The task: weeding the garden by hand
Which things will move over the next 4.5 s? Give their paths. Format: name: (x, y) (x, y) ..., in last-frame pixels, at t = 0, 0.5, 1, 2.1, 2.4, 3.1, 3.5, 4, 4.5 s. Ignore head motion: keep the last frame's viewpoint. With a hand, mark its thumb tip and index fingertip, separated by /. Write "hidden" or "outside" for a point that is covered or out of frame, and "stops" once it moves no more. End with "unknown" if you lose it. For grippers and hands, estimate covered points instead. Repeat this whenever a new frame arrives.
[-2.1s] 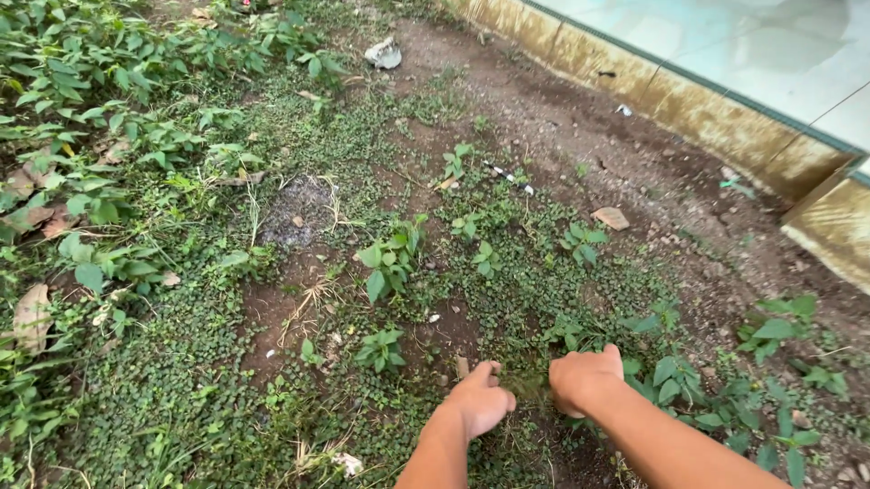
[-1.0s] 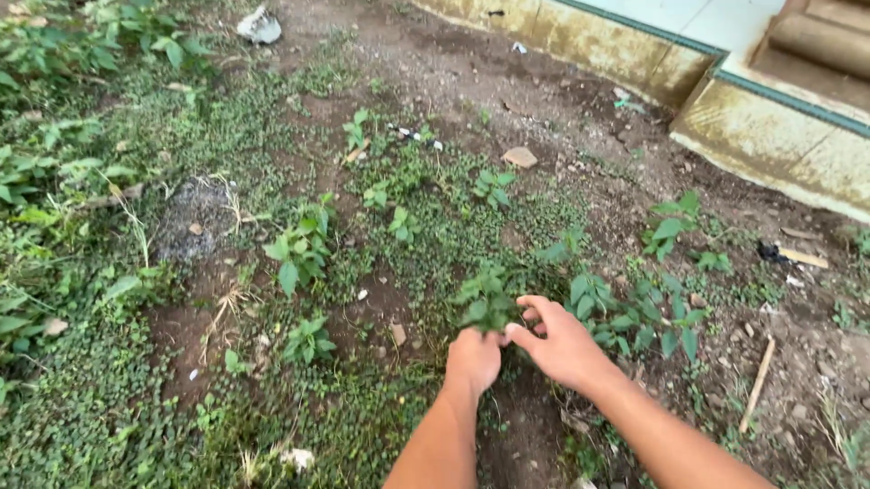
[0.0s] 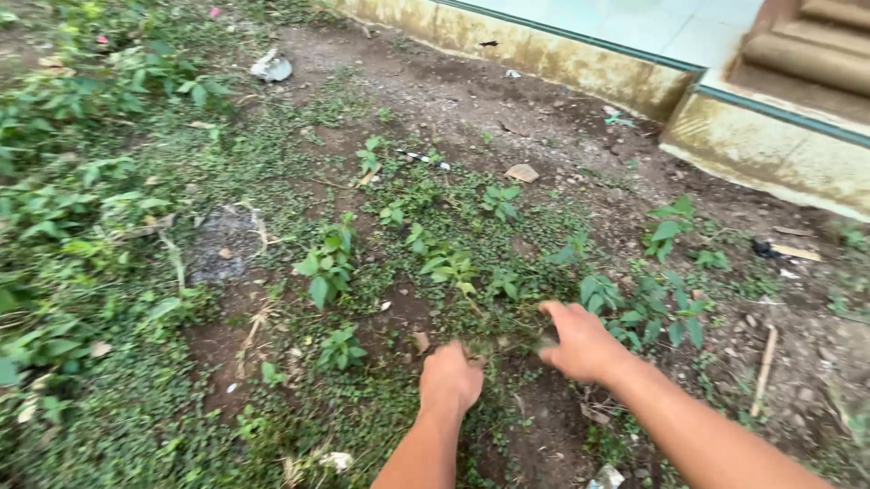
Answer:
tall dark green leafy weed: (639, 308) (639, 308) (610, 301) (645, 283) (645, 283) (598, 288) (613, 286) (611, 271) (599, 277)
left hand: (488, 364)/(459, 350) (497, 349)/(494, 360) (588, 331)/(568, 299) (604, 262)/(608, 281) (564, 311)/(533, 273) (567, 336)/(554, 294) (595, 336)/(587, 321) (591, 328)/(584, 317) (591, 328)/(588, 326)
right hand: (542, 357)/(543, 305) (598, 384)/(615, 336) (604, 349)/(625, 301) (579, 363)/(582, 330) (568, 346)/(608, 289) (599, 326)/(606, 313) (620, 304)/(632, 293) (743, 328)/(742, 332) (623, 346)/(620, 341)

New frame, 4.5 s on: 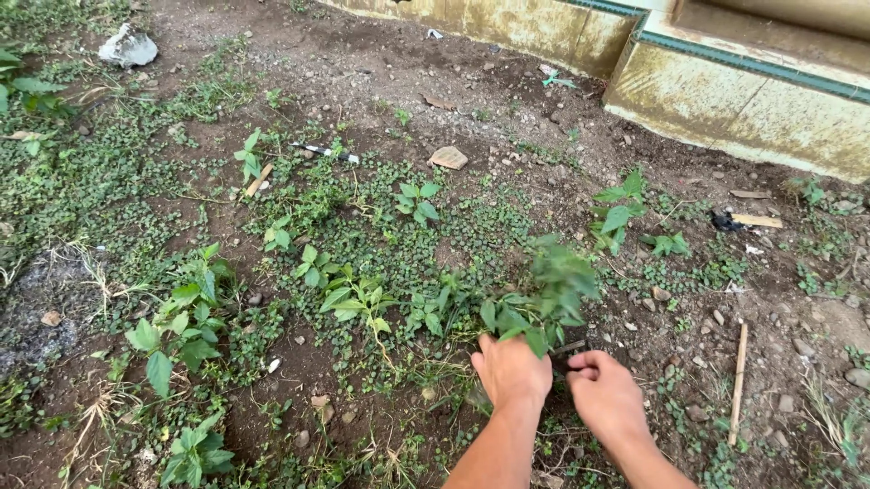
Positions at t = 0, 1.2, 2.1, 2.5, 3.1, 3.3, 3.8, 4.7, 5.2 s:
tall dark green leafy weed: (541, 302) (535, 299) (489, 295) (530, 360) stops
left hand: (539, 356)/(535, 351) (544, 333)/(547, 352) (470, 329)/(449, 322) (372, 434)/(367, 424) (500, 488)/(481, 441) outside/(514, 482) outside outside/(572, 482) outside
right hand: (578, 375)/(575, 365) (569, 360)/(558, 339) (488, 335)/(481, 324) (518, 375)/(515, 345) (576, 448)/(599, 402) outside/(610, 459) outside outside outside

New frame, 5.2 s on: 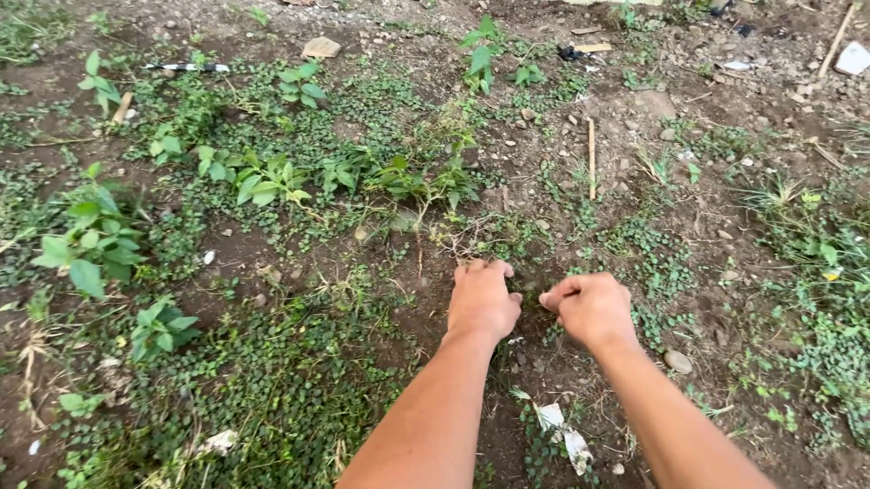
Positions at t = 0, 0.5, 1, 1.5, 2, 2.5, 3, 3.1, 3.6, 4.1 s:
left hand: (519, 301)/(508, 273) (513, 263)/(523, 260) (533, 303)/(541, 276) (544, 315)/(546, 311) (552, 292)/(545, 277) (508, 269)/(502, 256) (620, 249)/(618, 219) (584, 275)/(593, 242) (580, 336)/(579, 328) (578, 274)/(574, 236)
right hand: (552, 295)/(548, 299) (548, 293)/(562, 257) (556, 301)/(554, 301) (564, 279)/(571, 242) (576, 316)/(580, 324) (569, 283)/(589, 246) (588, 294)/(592, 291) (592, 298)/(597, 297) (639, 237)/(647, 213) (608, 299)/(611, 292)

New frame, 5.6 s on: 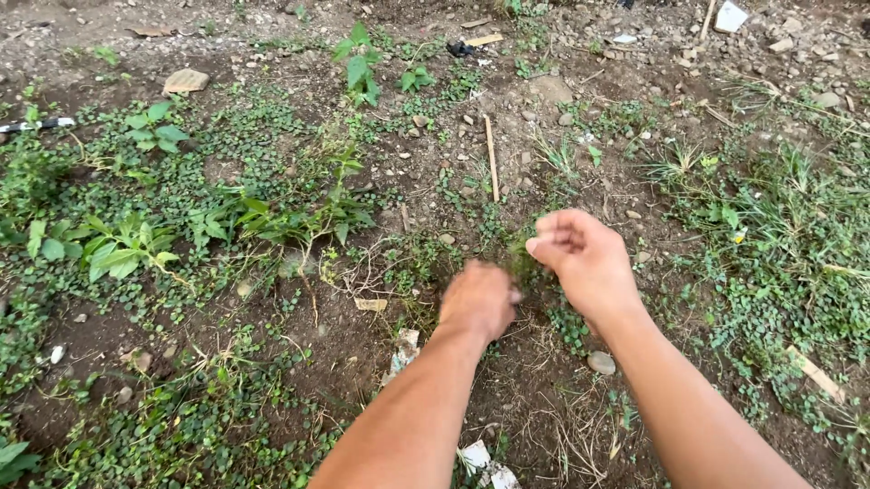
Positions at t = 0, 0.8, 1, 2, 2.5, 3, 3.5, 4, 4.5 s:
tuft of long grass: hidden hidden hidden hidden hidden hidden (848, 199) (848, 199) (831, 208)
left hand: (513, 297)/(511, 290) (414, 257)/(410, 253) (487, 205)/(489, 198) (496, 293)/(499, 282) (528, 305)/(505, 264) (707, 136)/(626, 82) (789, 145)/(708, 89) (776, 230)/(744, 186) (766, 223)/(772, 224)
right hand: (536, 246)/(536, 239) (514, 221)/(513, 226) (510, 226)/(527, 180) (553, 355)/(591, 304) (550, 267)/(561, 231) (701, 152)/(684, 92) (765, 178)/(775, 129) (786, 240)/(789, 227) (825, 226)/(830, 224)

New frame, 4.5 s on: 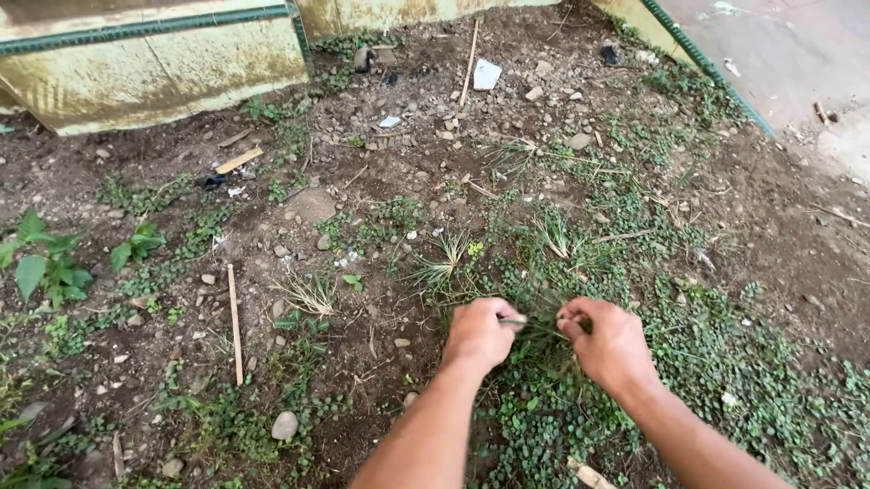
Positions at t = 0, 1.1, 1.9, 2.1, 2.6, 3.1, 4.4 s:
tuft of long grass: (544, 323) (595, 344) stops
left hand: (514, 330)/(522, 327) (525, 378)/(521, 344) (544, 416)/(544, 382) (594, 408)/(591, 391) (526, 437)/(528, 370) (523, 400)/(525, 399) (606, 369)/(601, 377)
right hand: (562, 321)/(568, 315) (564, 361)/(569, 349) (606, 370)/(603, 382) (637, 393)/(642, 360) (561, 458)/(559, 409) (564, 412)/(563, 404) (690, 349)/(689, 326)

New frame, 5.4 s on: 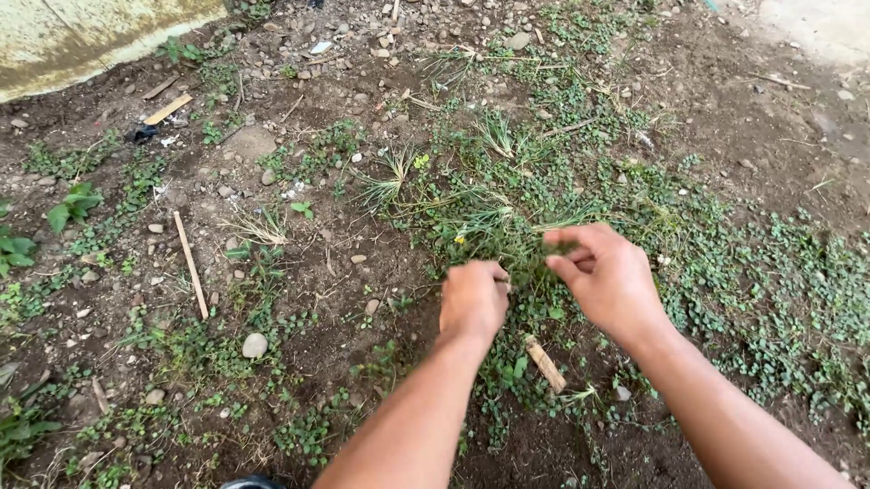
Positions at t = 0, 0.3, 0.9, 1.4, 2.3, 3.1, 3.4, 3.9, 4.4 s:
left hand: (501, 289)/(503, 275) (588, 239)/(588, 198) (463, 371)/(458, 353) (476, 355)/(475, 327) (481, 349)/(472, 331) (498, 378)/(480, 325) (482, 384)/(476, 344) (442, 350)/(408, 293) (412, 334)/(397, 310)
right hand: (548, 262)/(545, 247) (538, 307)/(554, 253) (506, 328)/(498, 314) (492, 395)/(498, 363) (509, 375)/(510, 344) (516, 385)/(517, 336) (502, 363)/(493, 356) (471, 343)/(461, 289) (455, 312)/(450, 308)

